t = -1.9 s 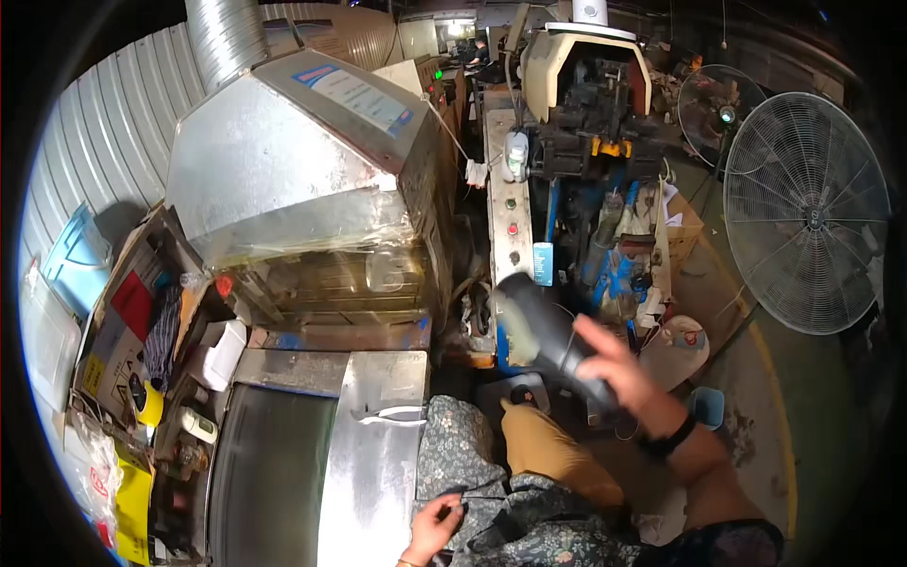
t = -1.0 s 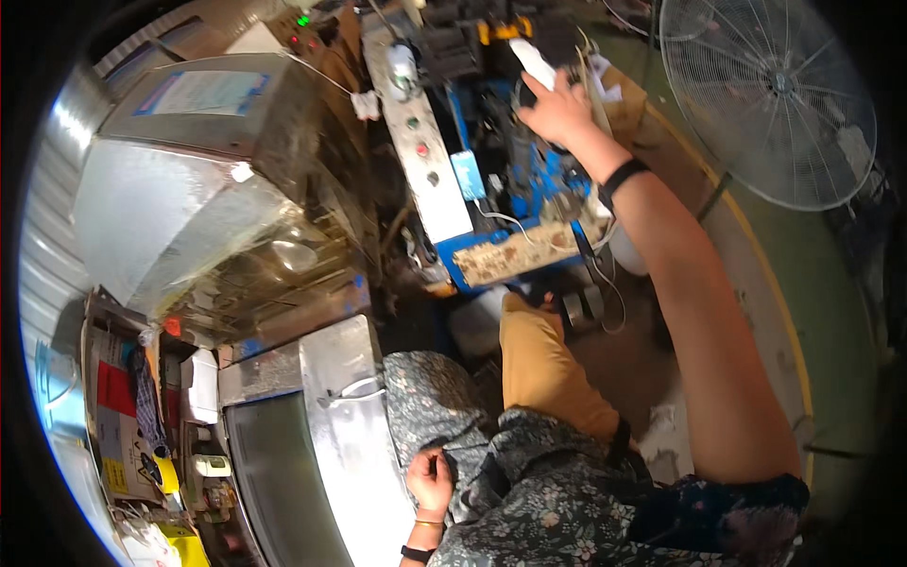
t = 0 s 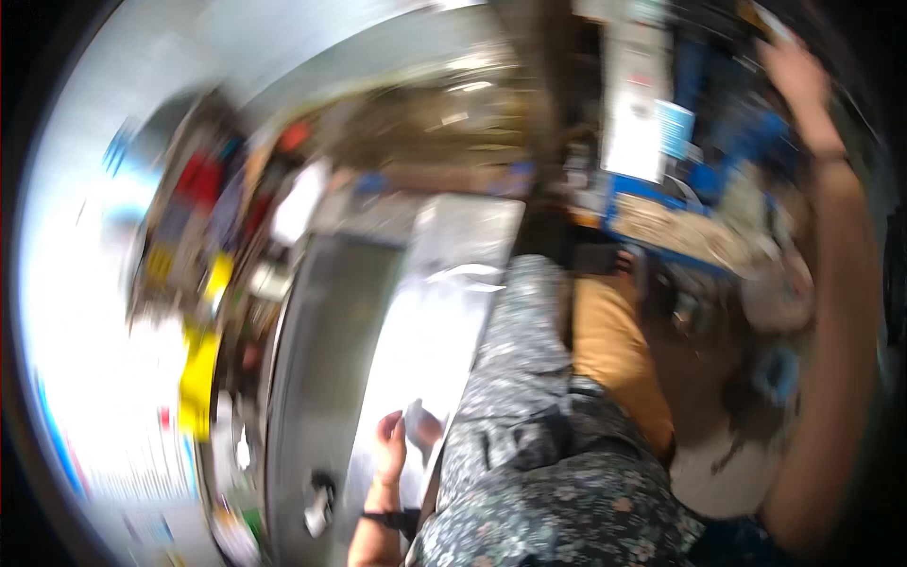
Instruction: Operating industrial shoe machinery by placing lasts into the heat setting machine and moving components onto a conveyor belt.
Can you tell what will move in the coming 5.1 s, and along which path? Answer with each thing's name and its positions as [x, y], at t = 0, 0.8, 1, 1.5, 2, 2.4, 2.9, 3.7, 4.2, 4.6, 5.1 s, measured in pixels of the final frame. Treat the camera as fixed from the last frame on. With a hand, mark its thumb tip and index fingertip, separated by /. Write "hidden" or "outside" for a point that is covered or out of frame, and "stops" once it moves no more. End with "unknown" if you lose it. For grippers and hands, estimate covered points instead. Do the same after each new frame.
black shoe on green last with white insole: [774, 31] [790, 64] [794, 74] [805, 103] [805, 103] [805, 103] [805, 103] [805, 103] [805, 103] [805, 103] [805, 91]
black shoe on green last with white insole: [320, 503] [305, 456] [309, 471] [315, 421] [510, 449] [520, 434] [514, 374] [504, 367] [504, 371] [498, 366] [405, 342]
left hand: [401, 422]/[400, 416] [316, 450]/[289, 446] [333, 491]/[305, 481] [340, 423]/[342, 416] [506, 308]/[527, 308] [511, 336]/[512, 313] [516, 321]/[510, 299] [478, 318]/[489, 324] [502, 355]/[491, 363] [512, 391]/[496, 363] [447, 424]/[452, 407]
right hand: [772, 51]/[780, 35] [677, 325]/[675, 321] [666, 330]/[663, 327] [525, 313]/[518, 298] [519, 361]/[513, 338] [539, 344]/[532, 314] [557, 335]/[548, 355] [527, 349]/[549, 326] [524, 353]/[551, 325] [534, 338]/[554, 319] [772, 118]/[793, 79]

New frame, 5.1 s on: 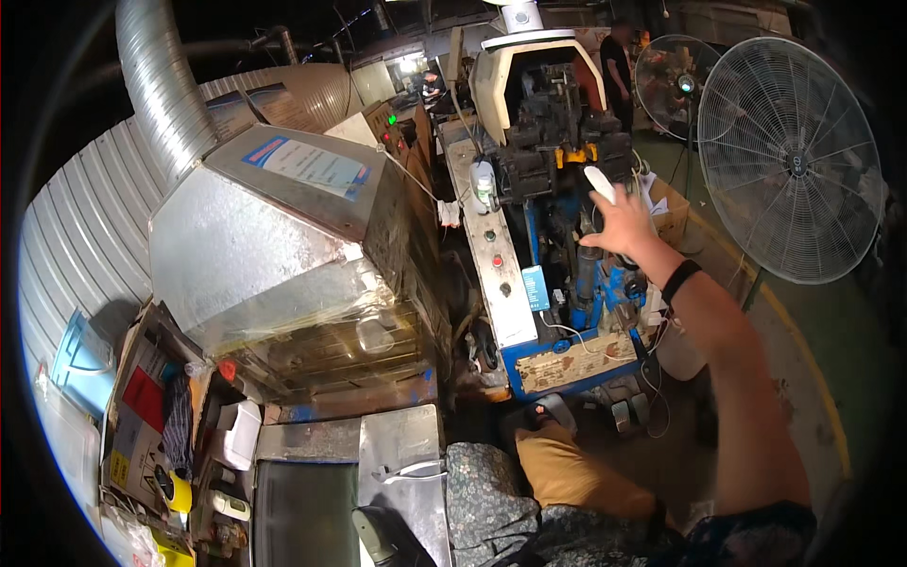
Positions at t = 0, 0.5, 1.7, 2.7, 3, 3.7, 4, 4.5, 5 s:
black shoe on green last with white insole: [605, 201] [586, 261] [398, 392] [392, 383] stops
black shoe on green last with white insole: [377, 539] [381, 531] [389, 548] [614, 200] [598, 198] [593, 176] [589, 166] stops
left hand: outside [476, 539]/[472, 527] [398, 548]/[370, 547] [496, 556]/[489, 545] [486, 540]/[488, 543] stops
right hand: [593, 239]/[599, 193] [598, 331]/[608, 275] [403, 443]/[401, 421] [619, 231]/[610, 192] [599, 246]/[593, 205] [585, 212]/[586, 179] [582, 201]/[583, 169] stops

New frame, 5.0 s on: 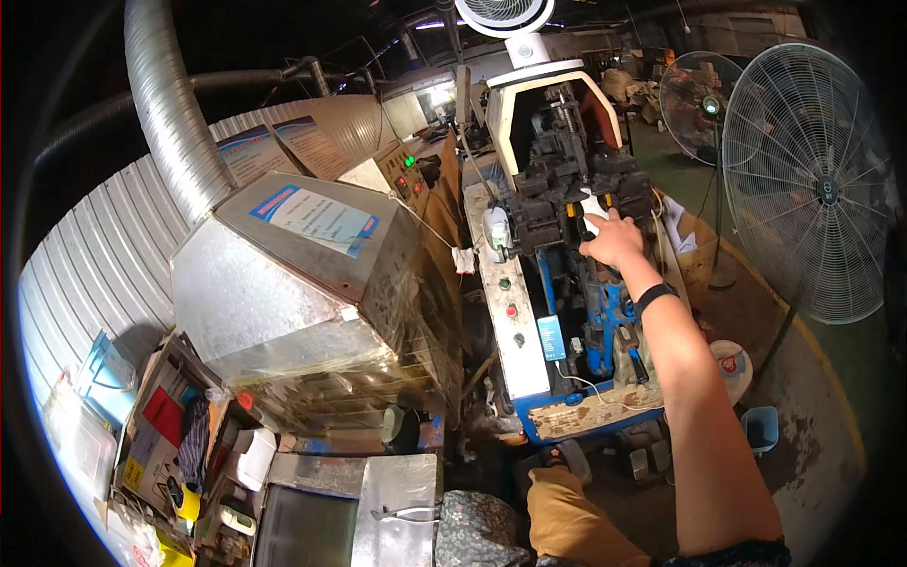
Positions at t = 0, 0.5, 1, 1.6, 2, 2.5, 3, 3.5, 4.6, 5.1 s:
black shoe on green last with white insole: [595, 218] [592, 214] [595, 212] [604, 237] [598, 316] outside [444, 554] [359, 430] stops
left hand: outside outside outside outside outside outside/[428, 557] outside outside [478, 550]/[442, 522] [462, 540]/[431, 514]
right hand: [588, 251]/[591, 215] [587, 236]/[601, 199] [587, 238]/[603, 204] [607, 282]/[615, 235] [608, 392]/[622, 332] [480, 557]/[462, 531] [463, 524]/[444, 522] [390, 503]/[383, 495] [449, 543]/[439, 527] [494, 560]/[492, 544]

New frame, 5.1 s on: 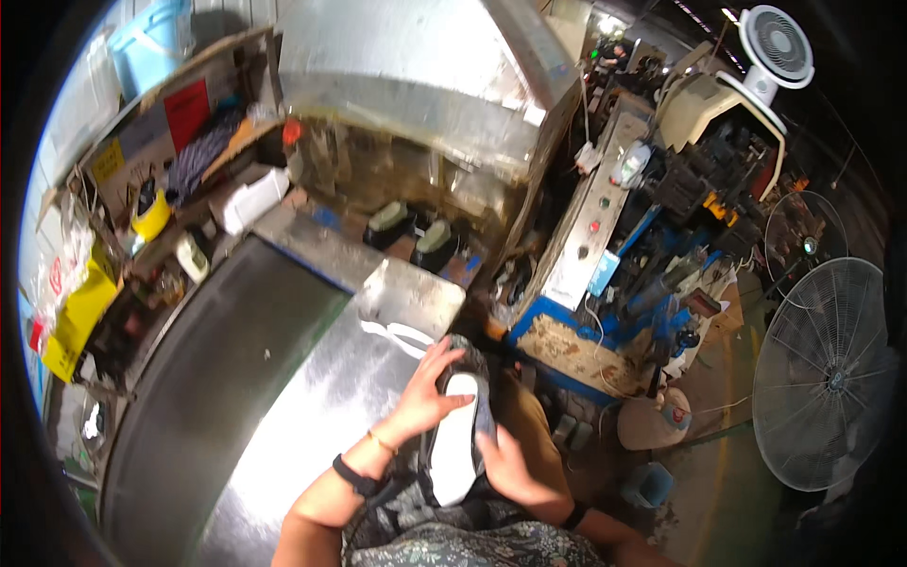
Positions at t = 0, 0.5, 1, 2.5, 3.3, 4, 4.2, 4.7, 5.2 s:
black shoe on green last with white insole: [456, 432] [457, 447] [467, 440] [449, 441] [475, 447] [506, 302] [452, 239] [444, 229] [444, 229]
left hand: [468, 398]/[457, 352] [452, 406]/[437, 377] [463, 402]/[457, 375] [459, 381]/[466, 371] [498, 401]/[499, 379] [379, 376]/[369, 350] [382, 376]/[370, 350] [377, 385]/[363, 359] [217, 446]/[194, 429]
right hand: [477, 435]/[478, 417] [469, 432]/[472, 425] [479, 445]/[479, 414] [469, 372]/[451, 370] [527, 363]/[494, 360] [522, 322]/[532, 303] [446, 265]/[473, 238] [428, 306]/[427, 294] [416, 448]/[412, 444]

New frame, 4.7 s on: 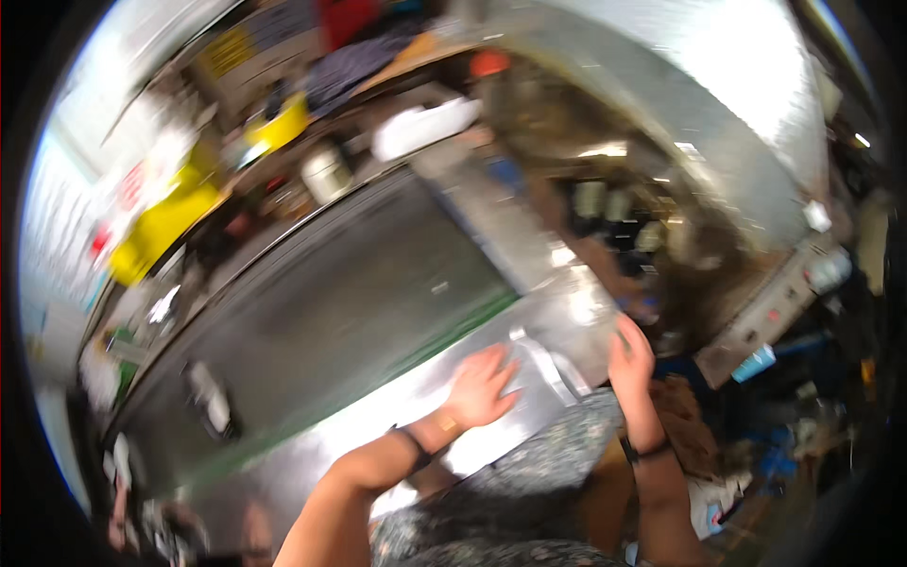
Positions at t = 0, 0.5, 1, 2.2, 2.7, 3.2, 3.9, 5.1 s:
black shoe on green last with white insole: [211, 398] [211, 398] [282, 391] [586, 533] [575, 531] [578, 534] [549, 521] [558, 527]
left hand: [519, 394]/[519, 362] [311, 372]/[292, 349] [283, 405]/[296, 402] [590, 471]/[606, 417] [589, 477]/[589, 432] [581, 481]/[598, 433] [533, 469]/[541, 444] [593, 487]/[615, 449]
right hand: [612, 337]/[618, 324] [522, 481]/[521, 476] [519, 469]/[521, 455] [582, 491]/[598, 467] [604, 482]/[585, 475] [582, 510]/[613, 480] [547, 505]/[596, 481] [606, 477]/[616, 449]

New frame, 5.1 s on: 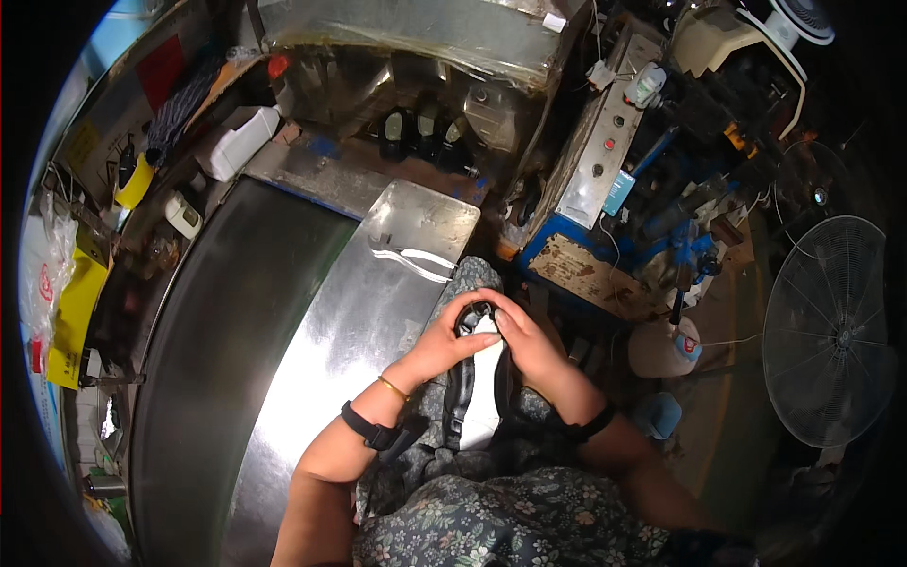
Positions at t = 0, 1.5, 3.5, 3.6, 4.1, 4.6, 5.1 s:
black shoe on green last with white insole: [478, 380] [359, 135] [395, 110] stops
left hand: [492, 336]/[489, 296] [379, 300]/[375, 281] [461, 223]/[443, 210] [461, 223]/[443, 209] unknown
right hand: [498, 322]/[489, 295] [362, 156]/[367, 149] [623, 200]/[620, 178] [623, 200]/[619, 180] [618, 195]/[618, 179] [609, 214]/[610, 199] [578, 247]/[568, 250]

